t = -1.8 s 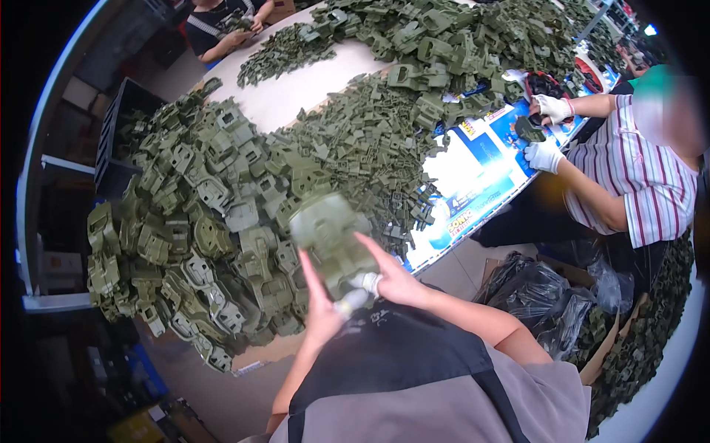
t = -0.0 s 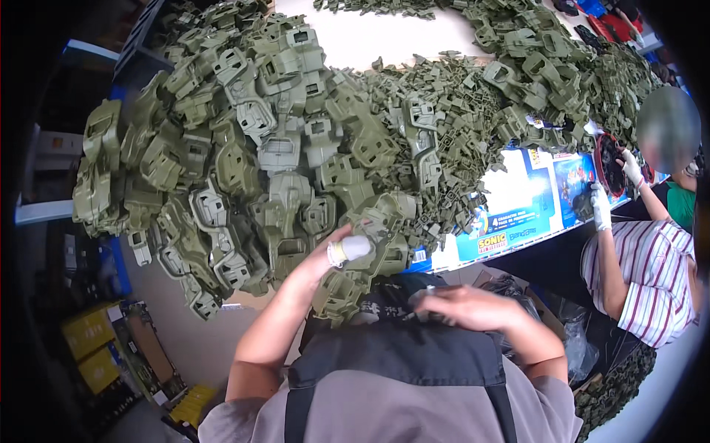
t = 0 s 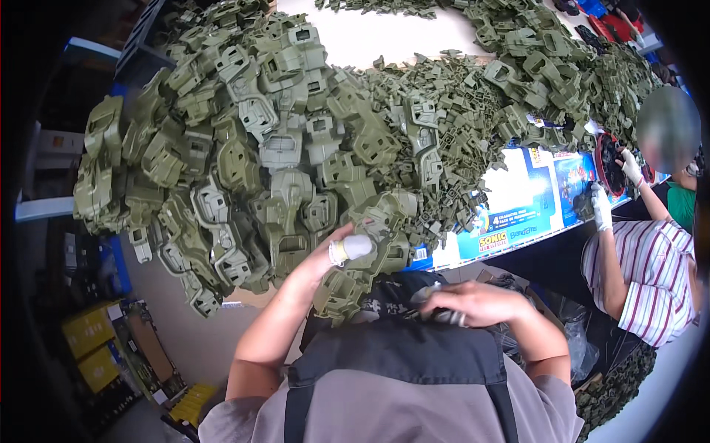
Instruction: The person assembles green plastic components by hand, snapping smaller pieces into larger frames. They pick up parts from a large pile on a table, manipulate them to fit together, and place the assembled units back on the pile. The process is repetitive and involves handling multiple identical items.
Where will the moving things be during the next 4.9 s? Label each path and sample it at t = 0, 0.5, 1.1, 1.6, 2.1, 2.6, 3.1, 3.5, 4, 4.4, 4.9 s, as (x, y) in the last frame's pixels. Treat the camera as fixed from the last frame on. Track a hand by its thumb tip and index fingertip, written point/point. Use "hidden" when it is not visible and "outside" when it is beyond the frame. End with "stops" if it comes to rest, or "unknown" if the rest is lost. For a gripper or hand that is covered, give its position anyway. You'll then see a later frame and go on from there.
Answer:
green toy vehicle shell half: (362, 257) (366, 280) (367, 281) (357, 258) (378, 287) (375, 286) (351, 227) (362, 225) (359, 240) (399, 288) (399, 293)
green toy vehicle shell half: (424, 142) (424, 142) (424, 142) (424, 142) (424, 142) (424, 142) (435, 149) (372, 211) (362, 230) (405, 284) (404, 289)
left hand: (358, 242)/(371, 221) (388, 276)/(399, 238) (380, 298)/(393, 263) (339, 228)/(369, 232) (379, 242)/(397, 241) (372, 256)/(380, 244) (321, 215)/(325, 188) (380, 233)/(339, 190) (342, 241)/(293, 201) (383, 299)/(422, 254) (386, 300)/(421, 268)
right hand: (450, 324)/(427, 311) (431, 269)/(415, 251) (421, 286)/(406, 267) (495, 210)/(490, 196) (430, 317)/(411, 309) (416, 329)/(394, 317) (436, 192)/(452, 149) (398, 275)/(407, 225) (408, 274)/(411, 223) (431, 299)/(419, 260) (424, 302)/(416, 272)

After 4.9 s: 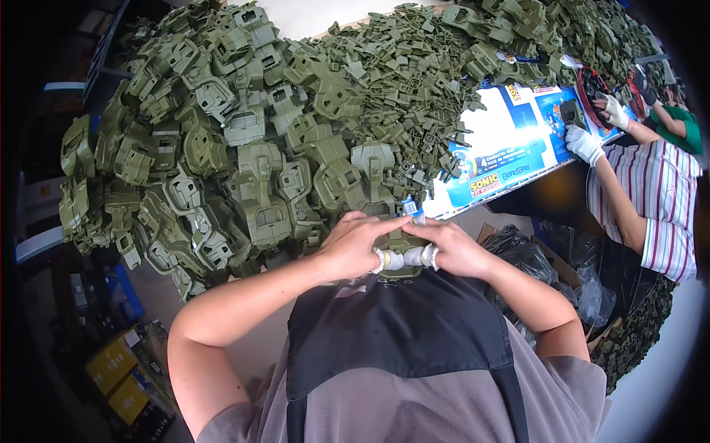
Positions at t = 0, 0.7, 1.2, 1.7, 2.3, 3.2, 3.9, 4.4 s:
green toy vehicle shell half: (388, 248) (381, 246) (388, 244) (394, 240) (397, 242) (384, 246) (400, 229) (413, 241)
green toy vehicle shell half: (392, 243) (385, 239) (392, 237) (397, 235) (397, 236) (383, 240) (398, 226) (411, 236)
left hand: (376, 258)/(408, 218) (373, 269)/(381, 220) (384, 257)/(392, 221) (375, 248)/(407, 208) (384, 250)/(400, 201) (365, 260)/(364, 213) (371, 226)/(374, 198) (368, 221)/(360, 194)
right hand: (418, 254)/(404, 224) (400, 255)/(400, 218) (409, 252)/(403, 225) (423, 250)/(409, 214) (416, 250)/(405, 220) (391, 240)/(353, 207) (380, 213)/(357, 182) (402, 241)/(380, 194)

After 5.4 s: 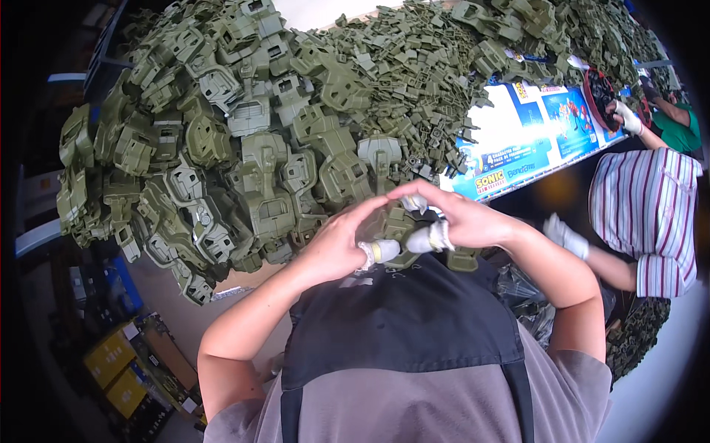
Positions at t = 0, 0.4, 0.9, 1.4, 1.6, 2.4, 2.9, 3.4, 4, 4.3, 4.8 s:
green toy vehicle shell half: (416, 235) (406, 219) (389, 217) (398, 191) (401, 191) (391, 194) (398, 235) (387, 245) (587, 26) hidden hidden
green toy vehicle shell half: (414, 229) (404, 214) (393, 209) (397, 182) (402, 185) (395, 185) (401, 230) (391, 241) (590, 23) hidden hidden
left hand: (386, 253)/(390, 201) (397, 233)/(395, 178) (396, 219)/(390, 156) (366, 220)/(350, 157) (372, 215)/(353, 158) (397, 220)/(383, 148) (386, 259)/(395, 211) (375, 267)/(382, 222) (290, 164)/(273, 123) (321, 180)/(298, 142) (318, 148)/(310, 108)
right hand: (412, 248)/(392, 196) (418, 215)/(396, 167) (426, 229)/(419, 139) (468, 192)/(458, 121) (457, 180)/(447, 139) (437, 212)/(427, 131) (423, 249)/(396, 202) (413, 257)/(394, 214) (578, 19)/(578, 23) (549, 9)/outside (342, 98)/(350, 66)

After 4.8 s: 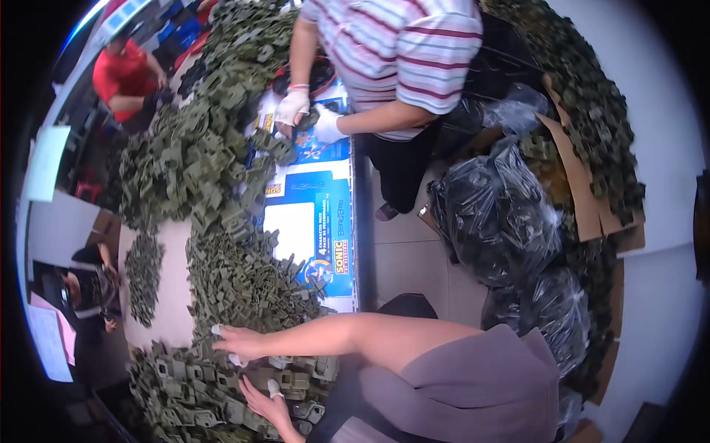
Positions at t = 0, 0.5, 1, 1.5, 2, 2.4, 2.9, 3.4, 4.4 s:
green toy vehicle shell half: (221, 372) (221, 376) (263, 359) (264, 414) (294, 386) (295, 392) (305, 392) (294, 393) (333, 387)
green toy vehicle shell half: (223, 365) (226, 369) (263, 349) (243, 358) stops
left hand: (268, 385)/(239, 380) (247, 385)/(209, 380) (288, 368)/(232, 366) (256, 436)/(261, 406) (269, 401)/(275, 384) (280, 390)/(267, 367) (309, 392)/(280, 372) (261, 395)/(261, 382) (294, 387)/(306, 368)
right hand: (238, 359)/(217, 346) (258, 361)/(219, 329) (287, 359)/(250, 329) (264, 362)/(241, 347) (231, 279)/(228, 275) (280, 352)/(261, 358) (298, 354)/(285, 361) (305, 270)/(287, 271) (341, 386)/(324, 395)

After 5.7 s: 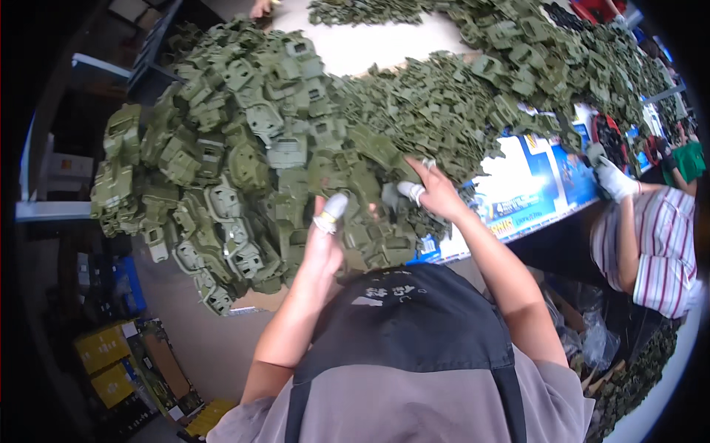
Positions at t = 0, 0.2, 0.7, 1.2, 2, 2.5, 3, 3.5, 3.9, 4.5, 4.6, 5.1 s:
green toy vehicle shell half: (353, 219) (345, 211) (337, 214) (414, 257) (408, 277) (403, 276) (405, 276) (407, 266) (414, 270) (399, 230) (410, 228) (401, 247)
green toy vehicle shell half: (385, 155) (393, 152) (344, 200) (421, 251) (413, 271) (409, 272) (411, 271) (411, 260) (416, 263) (404, 221) (417, 220) (408, 241)
left hand: (324, 199)/(353, 193) (334, 206)/(322, 185) (337, 201)/(320, 185) (426, 273)/(434, 212) (391, 279)/(423, 245) (406, 276)/(424, 243) (396, 278)/(420, 247) (400, 269)/(415, 202) (398, 290)/(393, 244) (390, 260)/(348, 191) (388, 237)/(353, 179) (374, 268)/(367, 207)
right hand: (408, 188)/(411, 161) (412, 194)/(415, 168) (414, 231)/(410, 194) (437, 268)/(430, 226) (433, 281)/(429, 248) (447, 280)/(435, 257) (434, 278)/(423, 256) (445, 271)/(438, 247) (396, 285)/(386, 237) (419, 235)/(410, 175) (432, 227)/(438, 162) (435, 270)/(435, 216)

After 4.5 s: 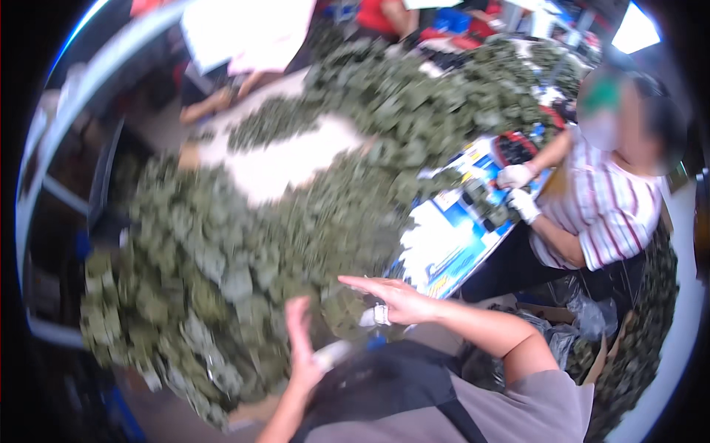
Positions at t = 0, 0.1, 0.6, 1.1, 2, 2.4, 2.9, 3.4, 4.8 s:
green toy vehicle shell half: (346, 321) (354, 318) (354, 334) (385, 283) hidden hidden hidden hidden hidden
green toy vehicle shell half: (348, 313) (358, 310) (360, 327) (391, 277) hidden hidden hidden hidden hidden
green toy vehicle body: hidden hidden hidden hidden (303, 293) (338, 304) (367, 311) (340, 326) (332, 316)
left hand: (346, 347)/(298, 300) (338, 329)/(300, 289) (337, 356)/(317, 309) (345, 316)/(308, 263) (332, 316)/(299, 284) (319, 323)/(308, 284) (334, 326)/(311, 295) (317, 347)/(298, 312) (313, 306)/(323, 301)
right hand: (365, 320)/(343, 276) (369, 313)/(360, 261) (388, 344)/(374, 301) (419, 302)/(418, 265) (380, 314)/(368, 303) (375, 299)/(356, 281) (369, 319)/(380, 264) (376, 351)/(386, 299) (388, 307)/(384, 293)

